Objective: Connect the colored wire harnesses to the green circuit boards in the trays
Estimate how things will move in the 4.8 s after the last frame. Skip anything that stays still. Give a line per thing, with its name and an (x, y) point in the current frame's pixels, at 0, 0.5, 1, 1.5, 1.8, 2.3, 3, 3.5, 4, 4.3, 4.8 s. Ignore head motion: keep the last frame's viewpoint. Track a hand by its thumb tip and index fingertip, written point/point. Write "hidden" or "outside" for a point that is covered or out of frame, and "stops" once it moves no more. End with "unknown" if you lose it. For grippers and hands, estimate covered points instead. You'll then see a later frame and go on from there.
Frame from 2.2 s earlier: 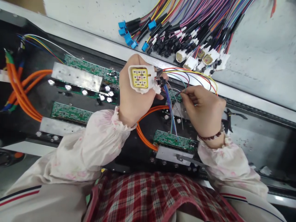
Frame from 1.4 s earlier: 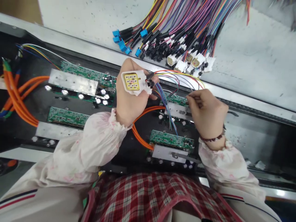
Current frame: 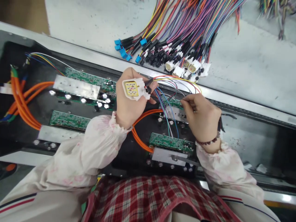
left hand: (169, 81)/(146, 83) (167, 82)/(146, 83) (166, 82)/(146, 80) (165, 83)/(146, 82) (165, 83)/(148, 83) (168, 85)/(148, 84) (159, 90)/(148, 86) (157, 88)/(147, 85) (154, 87)/(149, 85) (165, 86)/(147, 83) (166, 85)/(147, 84)
right hand: (184, 102)/(183, 102) (183, 100)/(182, 101) (197, 119)/(195, 118) (199, 106)/(197, 105) (199, 106)/(196, 105) (183, 105)/(185, 105) (168, 97)/(166, 98) (169, 97)/(166, 98) (168, 96)/(165, 98) (177, 109)/(178, 111) (186, 101)/(186, 102)

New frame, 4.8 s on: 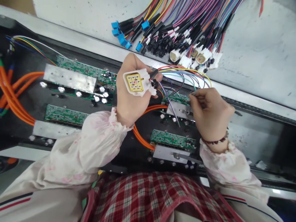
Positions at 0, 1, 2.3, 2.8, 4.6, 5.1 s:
wire harness with white and yellow plug: (154, 74) (154, 75) (158, 76) (159, 77) (149, 82) (171, 81)
pink and purple harness with black plugs: hidden hidden hidden hidden (169, 29) (165, 58)
left hand: (171, 79)/(149, 77) (173, 77)/(151, 77) (165, 82)/(153, 81) (170, 80)/(156, 83) (145, 113)/(152, 97) (176, 104)/(179, 89)
right hand: (191, 98)/(190, 98) (197, 100)/(194, 100) (195, 98)/(195, 98) (197, 98)/(196, 99) (163, 15)/(161, 22) unknown

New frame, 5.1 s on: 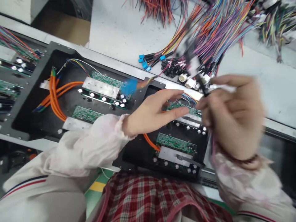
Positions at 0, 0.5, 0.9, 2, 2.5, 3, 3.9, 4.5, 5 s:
pink and purple harness with black plugs: (175, 78) (171, 113) (134, 108) (167, 95) (165, 91) (163, 90) (161, 87) (151, 96) (157, 90)
red and yellow harness with blue plug: hidden (143, 91) (151, 78) (177, 18) hidden hidden hidden hidden hidden
left hand: (184, 109)/(186, 100) (180, 125)/(178, 122) (151, 112)/(139, 108) (190, 103)/(174, 100) (186, 100)/(171, 98) (180, 93)/(168, 95) (175, 89)/(167, 90) unknown

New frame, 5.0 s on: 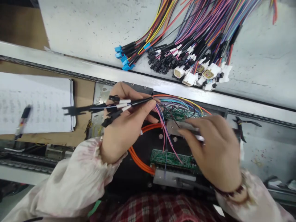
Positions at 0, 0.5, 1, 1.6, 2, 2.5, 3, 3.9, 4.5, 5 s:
pink and purple harness with black plugs: (140, 102) (143, 98) (144, 100) (143, 99) (143, 99) (148, 101) (142, 101) (145, 99) stops
left hand: (157, 98)/(151, 105) (157, 98)/(148, 101) (158, 99)/(145, 104) (162, 100)/(153, 102) (164, 97)/(146, 104) (167, 99)/(149, 107) (159, 96)/(150, 105) (162, 96)/(154, 104) (160, 95)/(153, 105) (164, 96)/(152, 105)
right hand: (184, 128)/(187, 124) (184, 117)/(183, 116) (184, 118)/(181, 117) (226, 130)/(224, 127) (217, 125)/(215, 123) (205, 125)/(212, 122) (187, 119)/(184, 117) (182, 116)/(180, 116) (181, 119)/(179, 119) (180, 117)/(178, 117)

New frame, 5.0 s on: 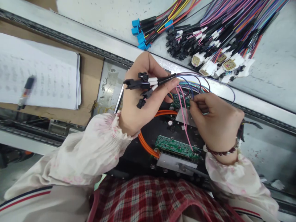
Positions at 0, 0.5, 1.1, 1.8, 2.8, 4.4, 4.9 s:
pink and purple harness with black plugs: (165, 79) (167, 83) (159, 84) (149, 96) (168, 85) hidden (156, 70)
left hand: (194, 72)/(176, 83) (188, 77)/(162, 81) (183, 83)/(167, 81) (181, 87)/(166, 81) (175, 89)/(163, 91) unknown
right hand: (193, 104)/(191, 104) (185, 102)/(181, 96) (208, 110)/(205, 105) (205, 111)/(204, 109) (197, 102)/(200, 96) unknown

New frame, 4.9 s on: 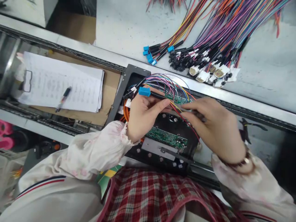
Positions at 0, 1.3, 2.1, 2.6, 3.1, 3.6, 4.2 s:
red and yellow harness with blue plug: (163, 99) (142, 89) (145, 78) (150, 79) (152, 77) (151, 77) (157, 82)
left hand: (176, 101)/(166, 97) (151, 86)/(138, 89) (160, 81)/(145, 81) (168, 80)/(146, 80) (165, 80)/(145, 78) (163, 80)/(145, 76) (162, 100)/(157, 87)
right hand: (187, 115)/(185, 114) (155, 97)/(156, 96) (211, 109)/(211, 108) (213, 115)/(215, 114) (214, 115)/(212, 113) (210, 115)/(209, 115) (211, 111)/(209, 111)

